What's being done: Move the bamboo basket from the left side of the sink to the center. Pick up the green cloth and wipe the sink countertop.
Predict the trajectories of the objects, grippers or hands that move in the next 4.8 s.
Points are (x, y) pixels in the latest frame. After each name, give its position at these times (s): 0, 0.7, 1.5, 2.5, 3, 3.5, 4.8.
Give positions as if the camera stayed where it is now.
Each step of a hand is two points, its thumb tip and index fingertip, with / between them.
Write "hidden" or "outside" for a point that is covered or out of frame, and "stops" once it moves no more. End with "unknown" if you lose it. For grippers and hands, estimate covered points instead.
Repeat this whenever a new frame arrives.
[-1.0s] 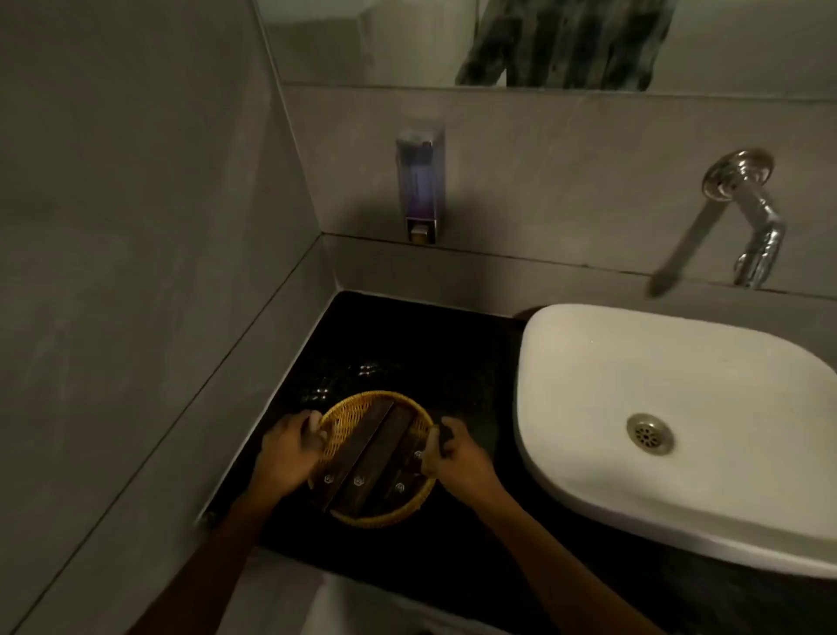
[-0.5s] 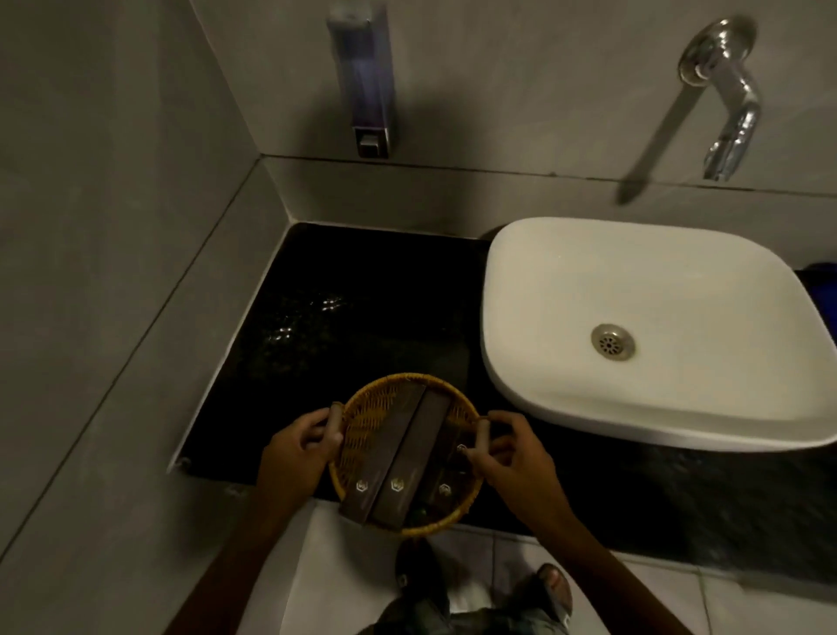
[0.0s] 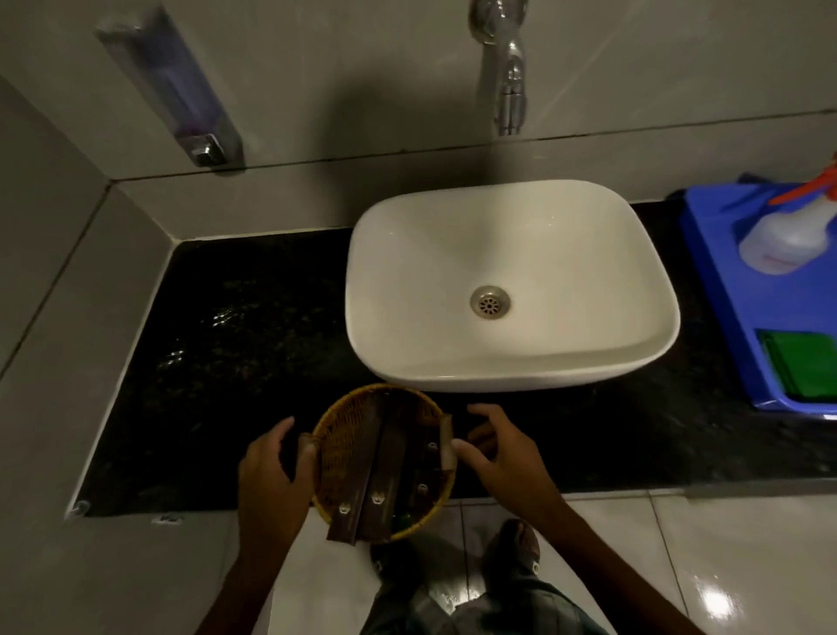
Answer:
round bamboo basket with dark boxes: (383, 462) (365, 446) stops
folded green cloth: (802, 364) (814, 364) (703, 306) (214, 373) (155, 338) (210, 345) (241, 283)
left hand: (310, 445)/(293, 420) (748, 346)/(770, 329) (607, 292)/(586, 263) (158, 435)/(140, 421) (152, 433)/(115, 427) stops
right hand: (455, 444)/(464, 408) (829, 368)/outside (676, 306)/(659, 272) (220, 387)/(233, 346) (172, 353)/(168, 323) (227, 354)/(228, 323) (242, 300)/(255, 270)

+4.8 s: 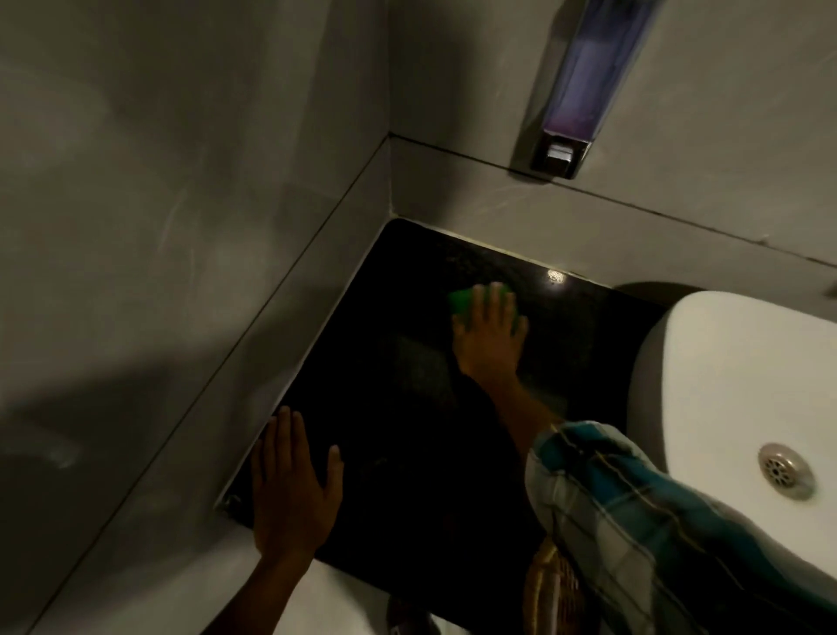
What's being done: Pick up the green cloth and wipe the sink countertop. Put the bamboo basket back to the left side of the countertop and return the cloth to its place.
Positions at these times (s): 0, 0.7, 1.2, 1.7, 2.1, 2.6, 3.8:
round bamboo basket with dark boxes: (555, 589) outside (553, 569) (463, 464) (463, 469) (463, 469) hidden
folded green cloth: (473, 305) (531, 346) (531, 346) (531, 346) (522, 340) (563, 357) outside
left hand: (336, 449)/(296, 416) (479, 538)/(472, 490) (491, 542)/(479, 481) (400, 423)/(391, 396) (427, 426)/(412, 371) (529, 418)/(496, 369) outside
right hand: (461, 322)/(483, 291) (741, 629)/outside (665, 619)/(672, 594) (561, 426)/(575, 417) (536, 329)/(563, 338) (572, 349)/(582, 329) outside

